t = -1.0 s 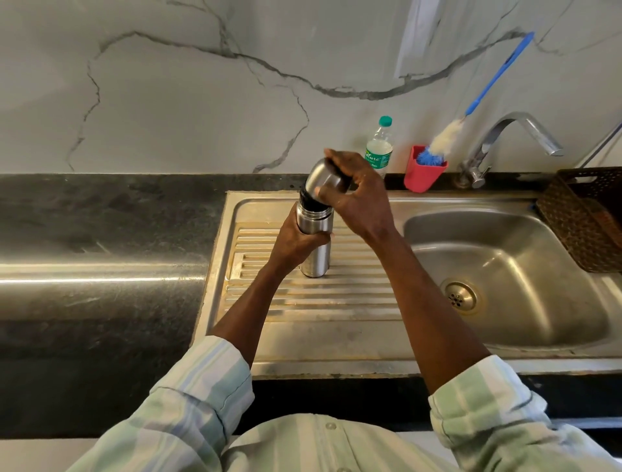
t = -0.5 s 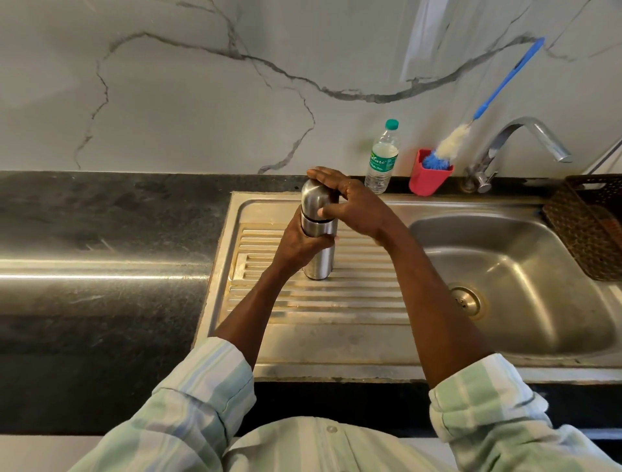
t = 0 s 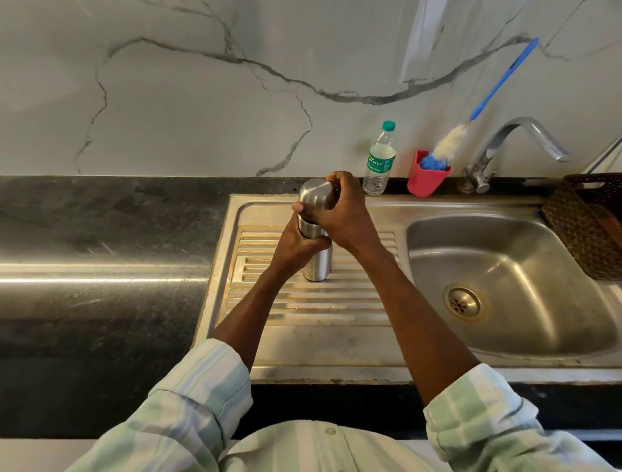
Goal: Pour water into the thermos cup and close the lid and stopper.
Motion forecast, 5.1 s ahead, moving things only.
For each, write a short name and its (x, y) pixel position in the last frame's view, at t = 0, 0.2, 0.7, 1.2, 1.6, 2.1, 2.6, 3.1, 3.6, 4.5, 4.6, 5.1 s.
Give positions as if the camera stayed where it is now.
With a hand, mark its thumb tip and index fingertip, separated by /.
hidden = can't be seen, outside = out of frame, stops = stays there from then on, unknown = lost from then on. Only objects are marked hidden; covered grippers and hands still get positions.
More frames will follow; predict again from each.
right hand: (296, 206)/(327, 177) (316, 207)/(314, 173) (317, 204)/(316, 173) (308, 213)/(325, 169) (312, 219)/(314, 183) (322, 213)/(313, 181) (312, 209)/(314, 174) (309, 217)/(317, 175) (295, 210)/(324, 178) (318, 209)/(312, 177) (308, 207)/(317, 178) (297, 209)/(318, 174)

